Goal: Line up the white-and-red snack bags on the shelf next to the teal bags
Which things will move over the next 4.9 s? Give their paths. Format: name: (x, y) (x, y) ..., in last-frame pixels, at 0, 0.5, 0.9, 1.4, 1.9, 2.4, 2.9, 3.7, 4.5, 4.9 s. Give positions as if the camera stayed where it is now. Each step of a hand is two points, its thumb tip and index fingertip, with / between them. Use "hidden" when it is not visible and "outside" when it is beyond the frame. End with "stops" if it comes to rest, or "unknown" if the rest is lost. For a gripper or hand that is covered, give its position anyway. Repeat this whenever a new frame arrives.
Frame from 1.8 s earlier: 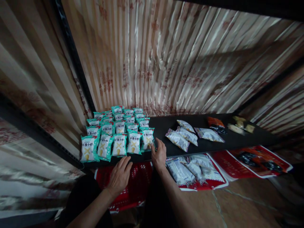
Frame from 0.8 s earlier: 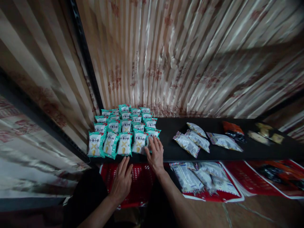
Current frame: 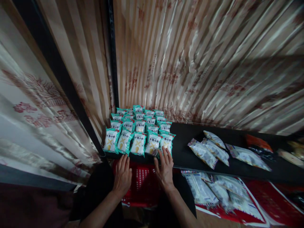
white-and-red snack bag: (203, 154) (203, 154) (203, 154) (203, 154) (203, 154) (203, 154) (203, 154) (213, 176) outside outside
left hand: (128, 169)/(130, 158) (128, 170)/(130, 159) (121, 163)/(123, 154) (120, 145)/(117, 135) (122, 148)/(121, 139) outside (182, 205)/(182, 199) outside outside outside
right hand: (156, 159)/(157, 150) (153, 161)/(153, 151) (129, 153)/(130, 142) (127, 152)/(128, 140) (129, 154)/(129, 143) (151, 174)/(150, 163) (204, 168)/(204, 159) (237, 191)/(232, 185) outside outside

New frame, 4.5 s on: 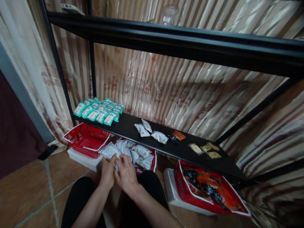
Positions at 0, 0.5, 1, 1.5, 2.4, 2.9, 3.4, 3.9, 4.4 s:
white-and-red snack bag: (110, 152) (136, 154) (141, 153) (134, 150) (132, 147) (134, 142) (130, 143) stops
left hand: (115, 155)/(112, 152) (139, 160)/(134, 153) (141, 155)/(141, 149) (135, 142)/(134, 142) (131, 138)/(131, 140) (132, 136)/(132, 138) (127, 136)/(129, 138) (126, 135)/(128, 138) (126, 137)/(127, 140)
right hand: (117, 169)/(114, 160) (142, 171)/(139, 165) (148, 154)/(145, 152) (138, 149)/(137, 149) (135, 145)/(135, 146) (136, 139)/(135, 139) (132, 138)/(131, 139) stops

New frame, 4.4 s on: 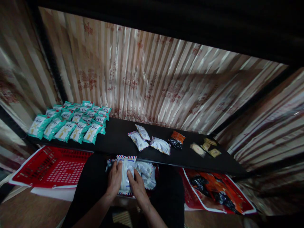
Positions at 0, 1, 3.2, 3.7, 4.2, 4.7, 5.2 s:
white-and-red snack bag: (126, 174) (129, 153) (122, 141) (120, 138) (117, 139) (118, 138) (120, 134)
left hand: (119, 162)/(121, 163) (122, 145)/(125, 147) (122, 140)/(120, 139) (121, 138)/(119, 140) (117, 138)/(116, 140) (117, 135)/(117, 137) (117, 135)/(115, 135)
right hand: (129, 170)/(126, 167) (132, 154)/(130, 151) (121, 150)/(125, 140) (119, 150)/(121, 141) (123, 145)/(122, 142) (121, 141)/(120, 140) (122, 137)/(122, 136)

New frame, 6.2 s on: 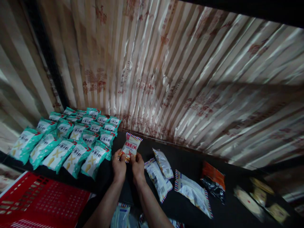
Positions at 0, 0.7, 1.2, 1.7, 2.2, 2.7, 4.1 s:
white-and-red snack bag: (131, 147) (128, 134) (127, 131) (125, 130) (125, 130) (125, 131) (127, 135)
left hand: (123, 154)/(122, 149) (123, 145)/(122, 138) (124, 143)/(123, 137) (124, 141)/(123, 137) (124, 141)/(124, 137) (123, 142)/(124, 138) (150, 183)/(150, 184)
right hand: (132, 154)/(132, 152) (128, 140)/(129, 138) (127, 136)/(128, 135) (127, 137)/(127, 137) (126, 138)/(128, 136) (127, 141)/(131, 136) (163, 203)/(160, 191)

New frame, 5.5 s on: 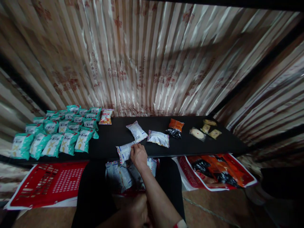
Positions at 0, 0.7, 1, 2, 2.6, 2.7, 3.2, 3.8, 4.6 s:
white-and-red snack bag: (126, 151) (126, 150) (126, 154) (124, 166) (124, 168) (124, 167) (123, 162) (122, 156) (116, 151)
left hand: (151, 194)/(153, 200) (124, 161)/(129, 155) (123, 164)/(127, 158) (121, 164)/(123, 159) (121, 161)/(123, 160) (121, 160)/(122, 159) (119, 155)/(120, 154) (120, 159)/(121, 156) (113, 153)/(115, 152)
right hand: (134, 150)/(132, 149) (135, 151)/(132, 150) (134, 155)/(131, 151) (126, 167)/(126, 161) (128, 168)/(126, 167) (128, 167)/(126, 166) (127, 160)/(125, 161) (126, 152)/(123, 154) (117, 156)/(117, 154)

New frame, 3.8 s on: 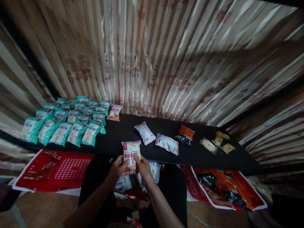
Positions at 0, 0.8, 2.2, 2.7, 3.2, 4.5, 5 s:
white-and-red snack bag: (131, 157) (124, 151) (124, 132) (122, 125) (120, 122) (115, 113) (115, 113)
left hand: (130, 160)/(129, 156) (122, 152)/(123, 151) (118, 137)/(118, 133) (115, 130)/(115, 126) (114, 127)/(114, 124) (115, 125)/(114, 121) (114, 125)/(115, 121)
right hand: (136, 154)/(132, 155) (127, 157)/(126, 154) (124, 134)/(124, 136) (121, 128)/(122, 129) (120, 125)/(121, 127) (116, 118)/(116, 120) (117, 119)/(119, 119)

